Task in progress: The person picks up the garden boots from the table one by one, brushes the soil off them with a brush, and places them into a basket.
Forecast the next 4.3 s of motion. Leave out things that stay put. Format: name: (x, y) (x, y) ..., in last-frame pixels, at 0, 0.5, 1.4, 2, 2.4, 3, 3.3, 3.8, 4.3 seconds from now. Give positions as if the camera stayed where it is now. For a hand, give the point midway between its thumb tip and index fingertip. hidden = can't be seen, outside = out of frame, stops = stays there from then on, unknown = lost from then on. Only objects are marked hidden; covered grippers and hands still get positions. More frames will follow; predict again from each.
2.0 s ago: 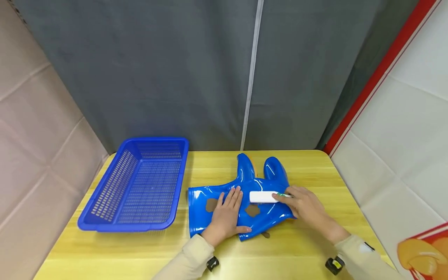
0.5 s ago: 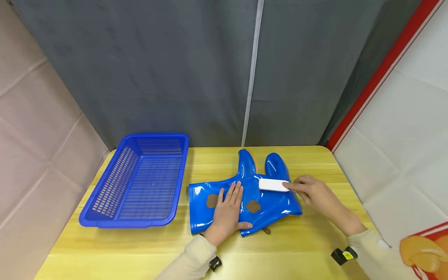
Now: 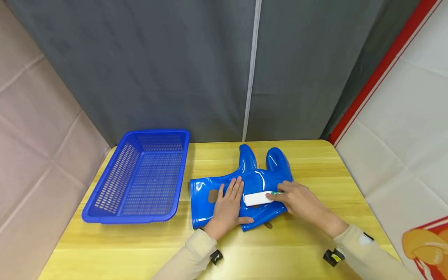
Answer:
white scrub brush with green handle: (265, 198) (271, 197) (289, 193) (285, 193) (280, 198) (289, 191) (288, 195) (286, 187) (289, 195)
right hand: (273, 202) (280, 201) (299, 197) (296, 199) (290, 202) (296, 195) (298, 200) (297, 188) (294, 197)

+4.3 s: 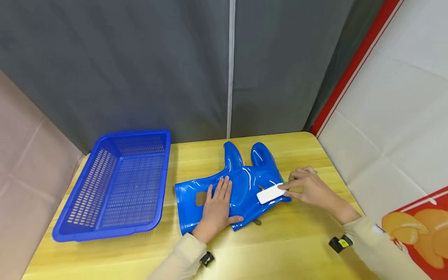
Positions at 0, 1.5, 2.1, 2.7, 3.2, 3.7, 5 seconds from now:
white scrub brush with green handle: (277, 191) (271, 184) (269, 197) (272, 188) (277, 185) (272, 190) (280, 181)
right hand: (282, 191) (277, 185) (274, 198) (278, 190) (283, 188) (277, 190) (286, 183)

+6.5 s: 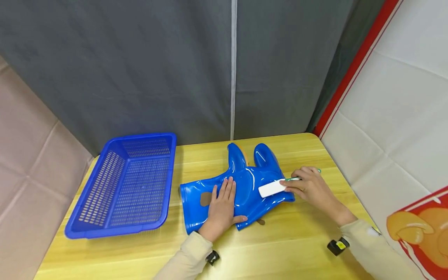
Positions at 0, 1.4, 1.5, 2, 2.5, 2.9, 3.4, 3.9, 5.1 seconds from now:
white scrub brush with green handle: (279, 186) (273, 198) (273, 198) (269, 215) (269, 216) (272, 208) (272, 207) (267, 218) (277, 216)
right hand: (285, 188) (276, 205) (274, 207) (270, 226) (271, 227) (274, 219) (274, 216) (270, 229) (282, 226)

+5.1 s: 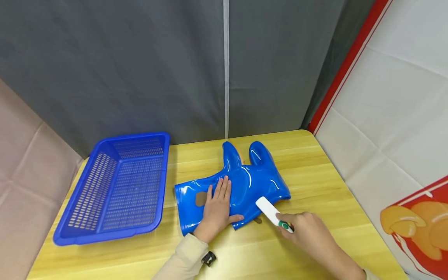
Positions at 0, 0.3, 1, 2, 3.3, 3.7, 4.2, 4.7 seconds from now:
white scrub brush with green handle: (273, 215) (277, 219) (282, 209) (281, 190) (284, 184) (286, 183) stops
blue rubber garden boot: (259, 187) (259, 187) (259, 187) (259, 187) (258, 183) (257, 181) (259, 173) (262, 174)
right hand: (278, 225) (282, 232) (288, 223) (285, 198) (290, 191) stops

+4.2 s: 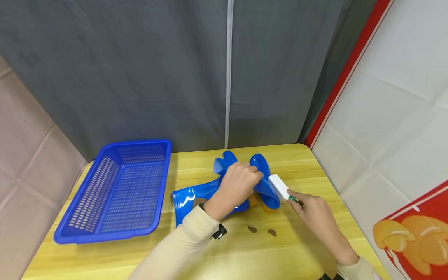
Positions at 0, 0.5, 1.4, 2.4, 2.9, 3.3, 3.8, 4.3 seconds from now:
white scrub brush with green handle: (282, 191) (283, 194) hidden (294, 197) (292, 197) (295, 193) (306, 186) (307, 182)
blue rubber garden boot: (255, 180) (257, 182) (263, 173) (270, 170) (270, 168) (271, 164) (271, 155) (284, 161)
left hand: (257, 181) (273, 181) (297, 178) (292, 193) (285, 190) (284, 185) (278, 173) (272, 173)
right hand: (289, 198) (288, 199) (296, 205) (296, 200) (295, 200) (300, 198) (312, 191) (313, 188)

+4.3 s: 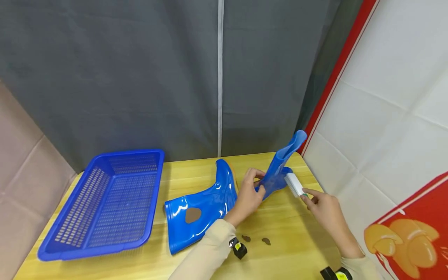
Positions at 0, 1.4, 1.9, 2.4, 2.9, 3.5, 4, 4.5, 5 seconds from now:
white scrub brush with green handle: (298, 189) (293, 196) (287, 205) (284, 205) (289, 198) (288, 197) (284, 190) (282, 187) (276, 196)
blue rubber garden boot: (276, 169) (273, 177) (268, 176) (265, 177) (270, 180) (265, 179) (259, 187) (258, 186) (254, 193)
left hand: (264, 181) (251, 167) (272, 185) (270, 187) (269, 184) (266, 185) (261, 190) (264, 196) (260, 208)
right hand: (303, 195) (297, 201) (292, 213) (290, 213) (295, 205) (292, 205) (290, 195) (287, 195) (281, 201)

